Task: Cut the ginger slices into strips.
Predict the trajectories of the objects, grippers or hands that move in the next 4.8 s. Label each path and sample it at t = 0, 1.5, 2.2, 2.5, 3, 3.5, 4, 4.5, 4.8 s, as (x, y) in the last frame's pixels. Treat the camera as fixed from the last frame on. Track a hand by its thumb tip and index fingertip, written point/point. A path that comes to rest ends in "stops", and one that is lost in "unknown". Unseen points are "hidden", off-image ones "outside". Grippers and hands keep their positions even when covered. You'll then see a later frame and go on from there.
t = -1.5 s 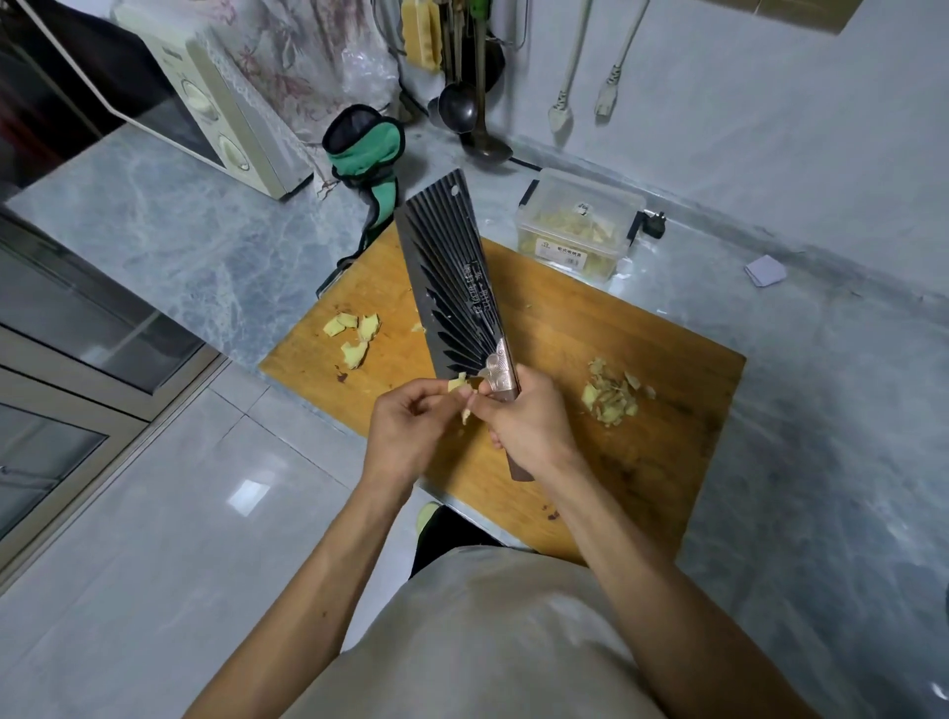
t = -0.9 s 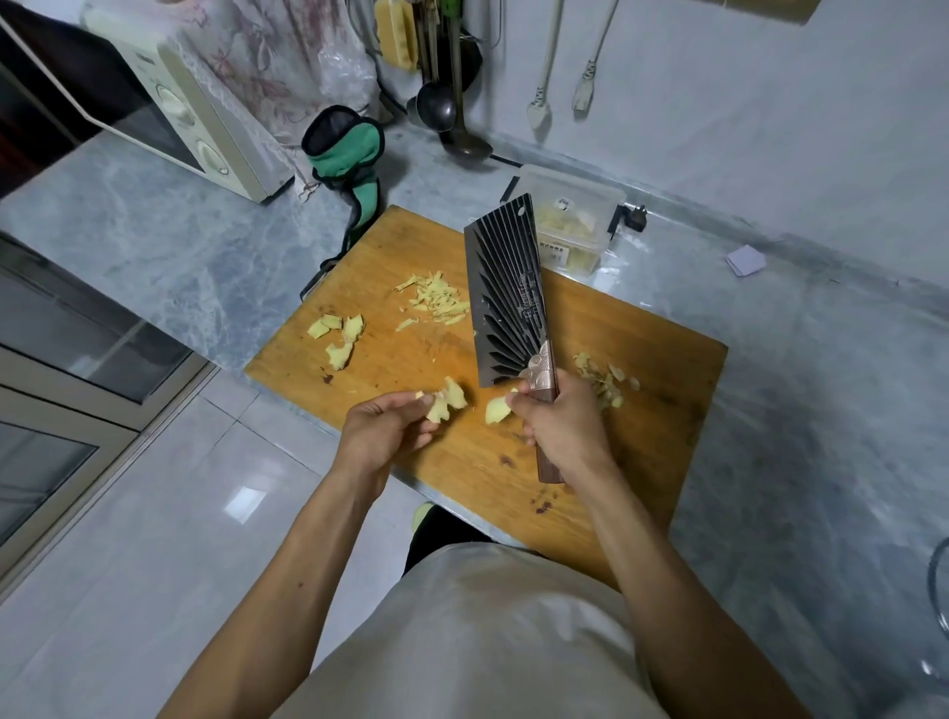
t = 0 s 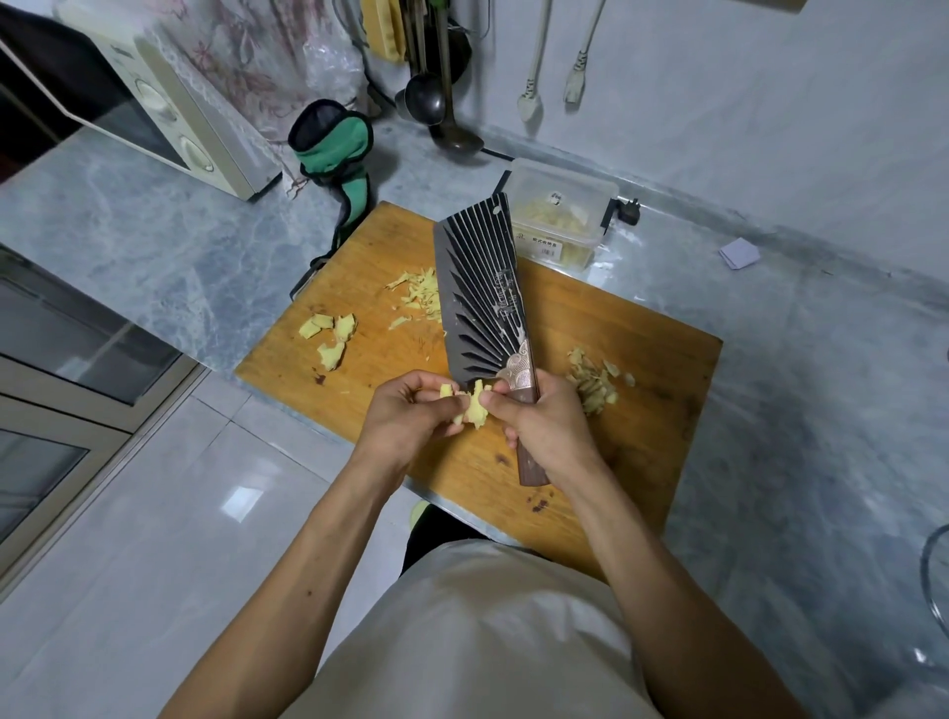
cleaver with black striped blade: (488, 311) (532, 314) (534, 314) (535, 317) (537, 322) (524, 322) (524, 328) (520, 333) (518, 337)
bunch of yellow ginger slices: (473, 405) (498, 408) (503, 408) (498, 408) (432, 386) (432, 376) (434, 384) (448, 392) (432, 385)
left hand: (465, 402)/(458, 393) (471, 386)/(465, 379) (451, 374)/(453, 377) (486, 399)/(491, 398) (399, 386)/(404, 383) (446, 403)/(452, 387) (485, 426)/(488, 417) (445, 411)/(448, 402) (422, 391)/(418, 389)
right hand: (481, 396)/(496, 393) (505, 390)/(524, 387) (512, 389)/(523, 388) (510, 394)/(522, 389) (517, 395)/(526, 392) (507, 395)/(515, 393) (504, 398)/(513, 394) (505, 396)/(512, 404) (509, 394)/(515, 409)

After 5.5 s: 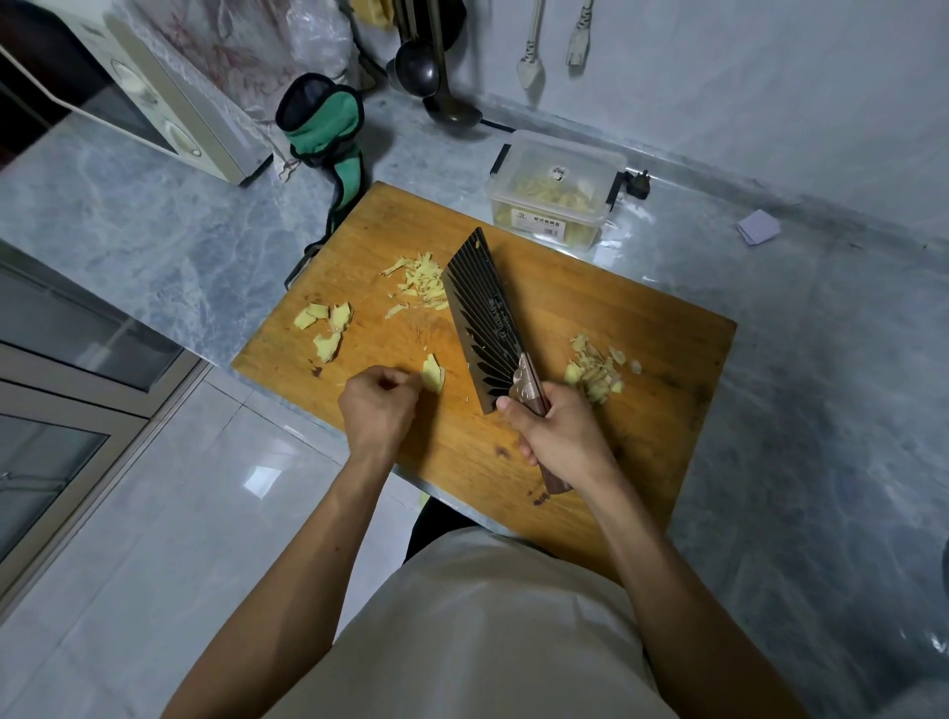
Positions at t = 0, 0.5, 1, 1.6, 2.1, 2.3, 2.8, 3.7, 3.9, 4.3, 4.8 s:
cleaver with black striped blade: (491, 335) (487, 342) (489, 343) (491, 343) (474, 360) (455, 371) (452, 379) (420, 401) (415, 406) (416, 416) (418, 416)
bunch of yellow ginger slices: (432, 374) (432, 374) (432, 374) (431, 374) (435, 375) (435, 380) (423, 399) stops
left hand: (416, 375)/(415, 383) (402, 390)/(392, 377) (394, 390)/(398, 375) (413, 375)/(426, 355) (433, 385)/(424, 391) (441, 386)/(429, 398) (420, 402)/(412, 405) unknown
right hand: (500, 397)/(513, 413) (507, 401)/(520, 416) (512, 399)/(518, 412) (513, 399)/(526, 415) (511, 412)/(532, 434) (503, 419)/(531, 441) (512, 423)/(541, 435) (475, 417)/(531, 474) (475, 429)/(524, 486) (472, 443)/(525, 492) (465, 444)/(513, 499)

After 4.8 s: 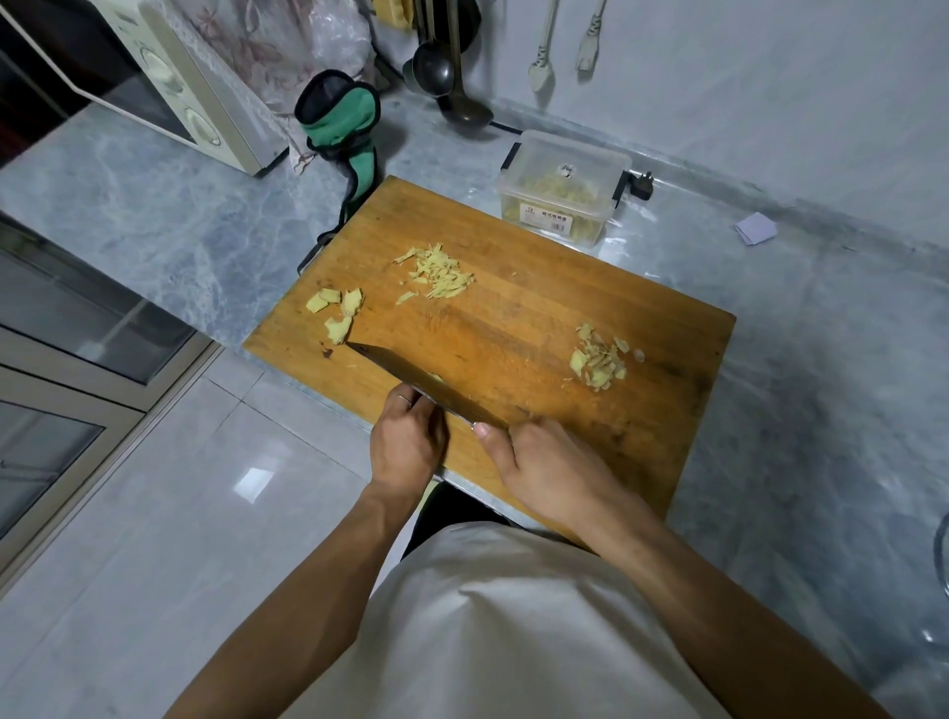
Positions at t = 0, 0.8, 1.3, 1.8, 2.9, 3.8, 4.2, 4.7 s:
cleaver with black striped blade: (432, 388) (425, 384) (422, 380) (422, 386) (416, 385) stops
right hand: (477, 416)/(523, 470) (475, 416)/(510, 467) (472, 415)/(496, 461) (471, 418)/(508, 471) (463, 414)/(506, 469) (457, 415)/(502, 470) stops

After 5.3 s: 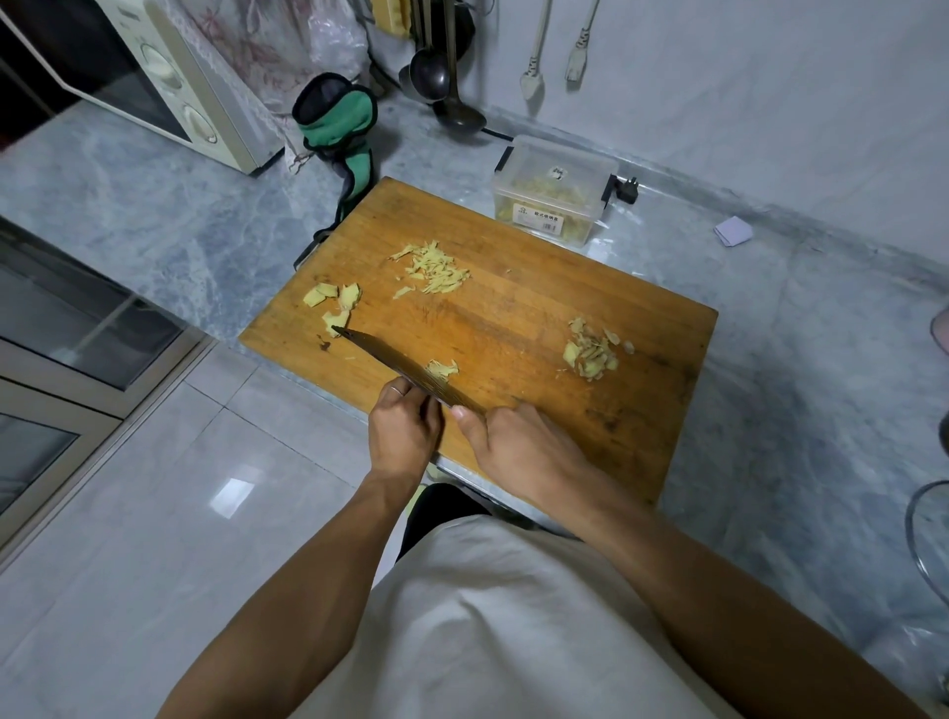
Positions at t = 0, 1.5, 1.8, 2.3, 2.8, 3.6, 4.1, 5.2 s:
left hand: (424, 405)/(427, 403) (422, 405)/(424, 406) (424, 405)/(424, 408) (425, 404)/(425, 408) (425, 418)/(424, 423) (425, 421)/(427, 420) (428, 415)/(432, 418) (424, 420)/(432, 413)

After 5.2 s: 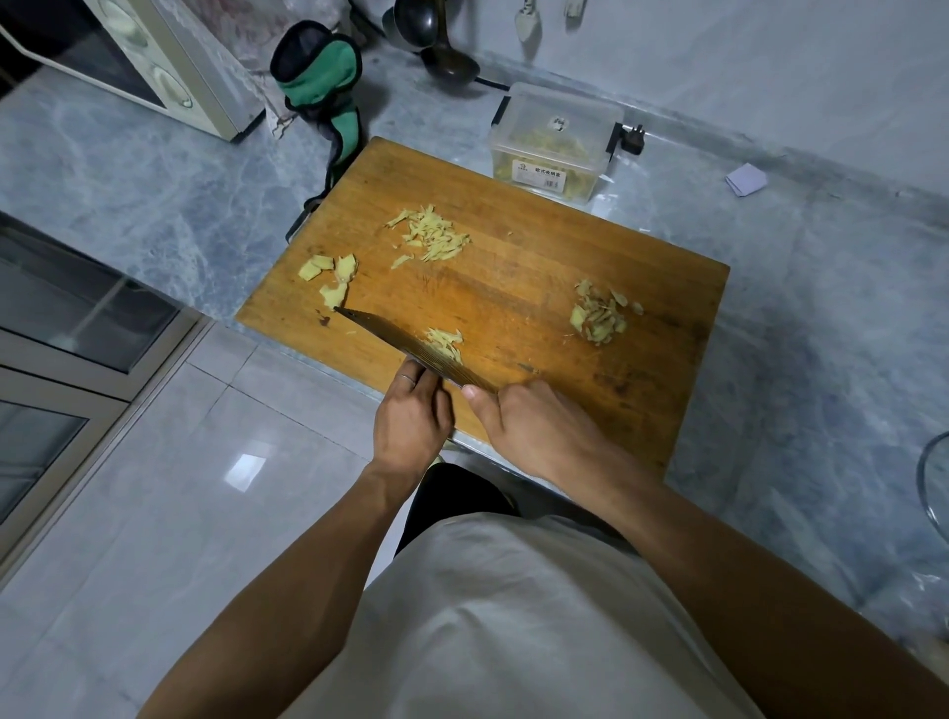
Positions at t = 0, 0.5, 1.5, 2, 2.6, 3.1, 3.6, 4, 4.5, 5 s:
right hand: (464, 383)/(509, 433) (463, 387)/(499, 435) (459, 381)/(492, 421) (463, 382)/(502, 432) (460, 382)/(497, 431) (452, 384)/(490, 430) (450, 380)/(489, 427) (459, 384)/(501, 435) (458, 385)/(499, 439) (466, 382)/(505, 434)

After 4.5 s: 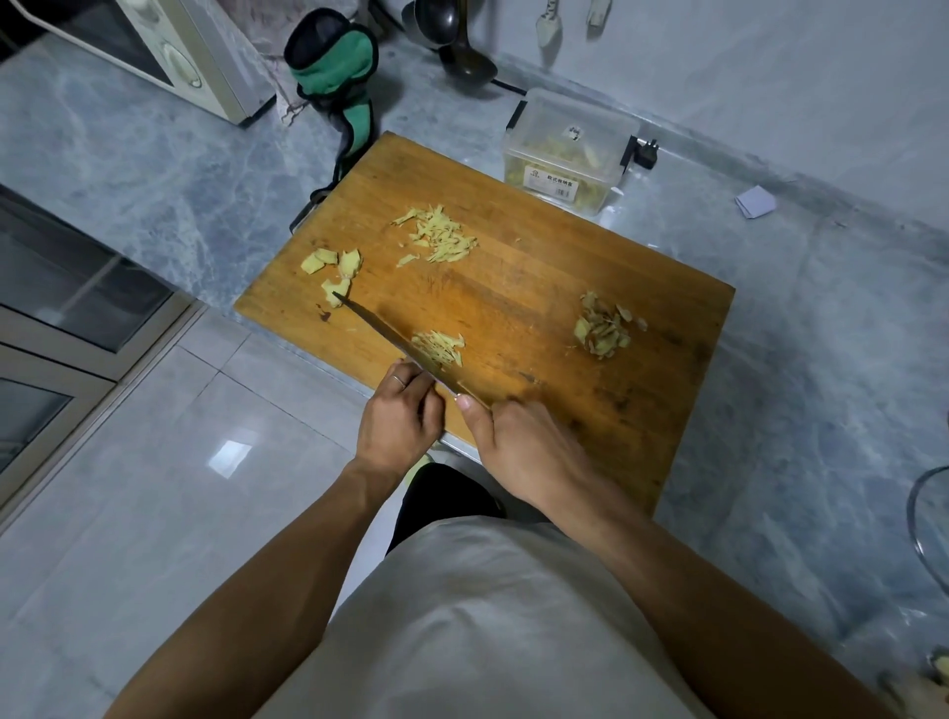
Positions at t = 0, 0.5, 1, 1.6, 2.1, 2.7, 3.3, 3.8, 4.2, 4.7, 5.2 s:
cleaver with black striped blade: (406, 350) (419, 353) (415, 354) (411, 355) (401, 341) (408, 346) (451, 329) (488, 362) (478, 378) (509, 289) (504, 274)
bunch of yellow ginger slices: (439, 347) (438, 348) (439, 347) (439, 348) (439, 349) (440, 349) (437, 350) (457, 321) (453, 336) (447, 352) (450, 337)
left hand: (426, 393)/(434, 388) (427, 388)/(433, 384) (424, 392)/(429, 391) (426, 396)/(431, 391) (431, 394)/(428, 384) (435, 395)/(432, 378) (413, 366)/(423, 355) (446, 340)/(445, 310) (439, 301)/(441, 306) (448, 352)/(441, 323) (423, 338)/(441, 317)
right hand: (460, 392)/(498, 449) (468, 390)/(504, 445) (465, 391)/(505, 445) (460, 393)/(497, 446) (450, 372)/(486, 432) (457, 380)/(485, 432) (503, 344)/(535, 409) (507, 398)/(552, 394) (520, 413)/(573, 408) (548, 337)/(592, 375) (545, 324)/(583, 365)

